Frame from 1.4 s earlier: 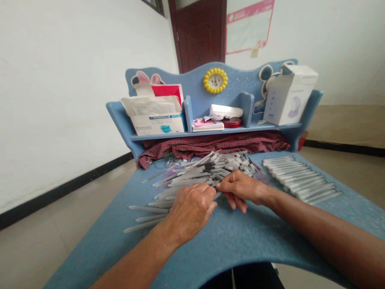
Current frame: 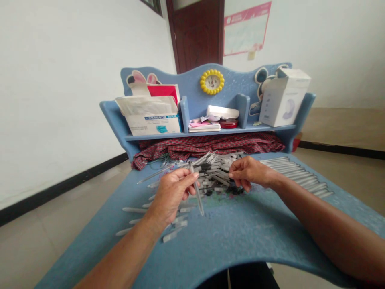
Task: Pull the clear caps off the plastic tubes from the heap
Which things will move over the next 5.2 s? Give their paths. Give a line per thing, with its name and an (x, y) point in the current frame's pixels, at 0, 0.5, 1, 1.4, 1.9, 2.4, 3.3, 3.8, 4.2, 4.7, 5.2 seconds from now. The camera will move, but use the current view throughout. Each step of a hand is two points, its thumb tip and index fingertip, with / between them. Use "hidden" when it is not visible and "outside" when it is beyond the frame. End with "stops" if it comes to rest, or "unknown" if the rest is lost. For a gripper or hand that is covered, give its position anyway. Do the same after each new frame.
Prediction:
translucent plastic pen tube: (196, 188) (196, 187) (194, 182) (195, 183) (196, 185) (188, 176) (186, 170) (189, 172) (192, 174) (188, 173) (202, 204)
clear pen cap: hidden hidden hidden hidden hidden (216, 186) (210, 179) (209, 182) (211, 182) (206, 188) (204, 229)
left hand: (201, 174)/(197, 183) (200, 173)/(197, 181) (195, 169)/(194, 177) (196, 170)/(195, 178) (197, 171)/(197, 177) (185, 165)/(184, 170) (181, 166)/(178, 167) (184, 169)/(185, 169) (189, 169)/(188, 171) (188, 165)/(187, 170) (206, 179)/(199, 187)
right hand: (227, 179)/(233, 180) (233, 190)/(228, 192) (220, 193)/(223, 192) (220, 192)/(220, 192) (222, 199)/(219, 199) (218, 188)/(218, 186) (213, 185)/(215, 178) (208, 185)/(212, 190) (210, 184)/(214, 190) (204, 193)/(208, 198) (204, 203)/(197, 201)

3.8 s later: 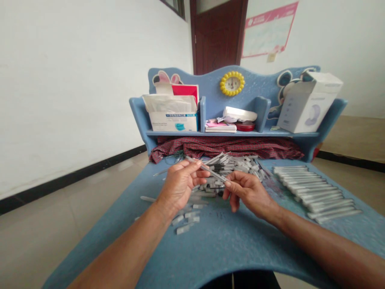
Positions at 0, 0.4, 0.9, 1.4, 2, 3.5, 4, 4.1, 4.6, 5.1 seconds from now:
translucent plastic pen tube: (206, 169) (209, 170) (205, 169) (217, 201) hidden hidden hidden hidden hidden hidden
clear pen cap: (225, 181) (227, 180) (221, 185) (219, 225) hidden hidden hidden hidden hidden hidden
left hand: (202, 164)/(202, 165) (206, 165)/(205, 167) (206, 161)/(204, 166) (223, 176)/(215, 183) (222, 176)/(215, 191) (193, 206)/(195, 212) (200, 193)/(199, 197) (201, 194)/(199, 198) (200, 195)/(199, 199) (199, 189)/(197, 193)
right hand: (224, 183)/(227, 188) (226, 182)/(229, 189) (220, 190)/(222, 196) (220, 200)/(212, 197) (317, 171)/(311, 176) (228, 193)/(227, 193) (227, 194)/(227, 193) (227, 194)/(227, 193) (227, 193)/(228, 193) (231, 191)/(231, 191)

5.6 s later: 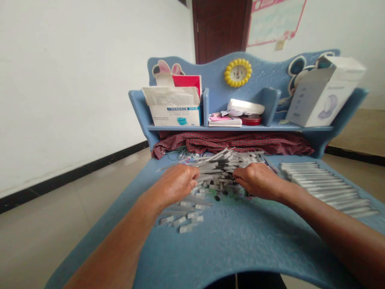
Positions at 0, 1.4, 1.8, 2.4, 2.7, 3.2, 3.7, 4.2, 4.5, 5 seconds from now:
translucent plastic pen tube: hidden (206, 190) (210, 175) (214, 174) (216, 178) (216, 183) (216, 187) stops
left hand: (195, 183)/(193, 187) (200, 196)/(199, 200) (212, 177)/(210, 176) (215, 182)/(213, 181) (215, 186)/(213, 187) (215, 192)/(214, 193) (212, 196)/(214, 198) stops
right hand: (238, 176)/(240, 180) (242, 179)/(240, 184) (232, 178)/(233, 181) (226, 190)/(226, 192) (230, 181)/(235, 175) (231, 181)/(235, 176) (230, 186)/(234, 182) (230, 186)/(236, 184) (231, 187)/(235, 185) (232, 190)/(230, 182)

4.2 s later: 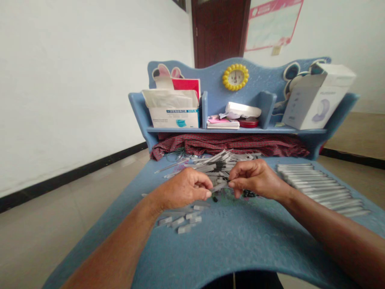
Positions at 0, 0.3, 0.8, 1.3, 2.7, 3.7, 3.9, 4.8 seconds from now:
translucent plastic pen tube: (214, 189) (214, 190) (215, 188) (216, 192) (216, 189) (217, 189) (217, 186) (213, 180)
left hand: (210, 198)/(212, 198) (210, 197)/(212, 197) (211, 197)/(211, 197) (212, 199)/(212, 201) (213, 196)/(212, 197) (214, 196)/(214, 197) (213, 194)/(214, 195) (215, 185)/(213, 186)
right hand: (228, 187)/(233, 185) (229, 187)/(233, 186) (229, 190)/(228, 183) (230, 191)/(233, 194) (227, 180)/(236, 192) (227, 185)/(233, 191) (225, 181)/(236, 192) (231, 163)/(236, 179)

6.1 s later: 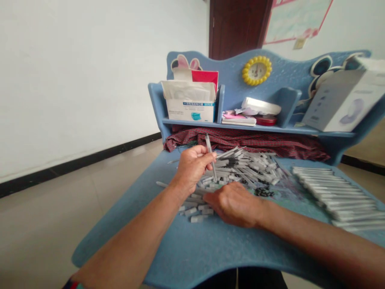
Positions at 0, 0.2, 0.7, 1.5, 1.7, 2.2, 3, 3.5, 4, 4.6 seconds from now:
translucent plastic pen tube: (211, 157) (210, 158) (210, 157) (208, 153) (207, 153) (212, 154) (213, 158) (214, 158) (219, 154) hidden
clear pen cap: hidden hidden (219, 194) (232, 172) (231, 171) (231, 172) (228, 171) (228, 170) (235, 173) hidden
left hand: (217, 155)/(215, 159) (216, 154)/(213, 159) (217, 154)/(213, 159) (211, 149)/(209, 152) (209, 149)/(207, 151) (213, 152)/(211, 153) (217, 156)/(216, 158) (220, 156)/(217, 160) (222, 152)/(216, 155) unknown
right hand: (215, 205)/(215, 207) (215, 203)/(212, 203) (223, 198)/(219, 194) (236, 178)/(240, 173) (236, 178)/(240, 173) (233, 180)/(238, 176) (229, 176)/(232, 183) (229, 174)/(233, 182) (238, 164)/(229, 166) (268, 169)/(260, 171)

